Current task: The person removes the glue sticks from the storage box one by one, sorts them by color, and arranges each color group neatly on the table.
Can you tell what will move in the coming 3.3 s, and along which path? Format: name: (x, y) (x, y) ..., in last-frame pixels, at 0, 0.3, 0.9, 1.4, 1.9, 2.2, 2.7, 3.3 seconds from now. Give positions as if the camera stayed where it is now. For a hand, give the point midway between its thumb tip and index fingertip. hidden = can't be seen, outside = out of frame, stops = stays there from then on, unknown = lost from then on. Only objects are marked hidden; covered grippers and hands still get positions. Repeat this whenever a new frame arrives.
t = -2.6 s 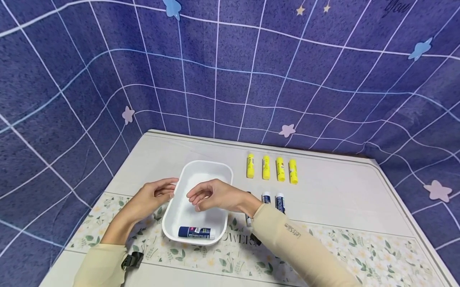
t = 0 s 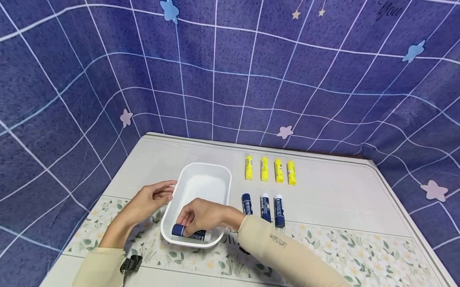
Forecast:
dark blue glue stick: (192, 233) (193, 221) (210, 203) (236, 193) (261, 191) (276, 192) (297, 204) (299, 213)
right hand: (177, 232) (179, 217) (197, 195) (226, 183) (254, 180) (270, 181) (292, 194) (294, 203)

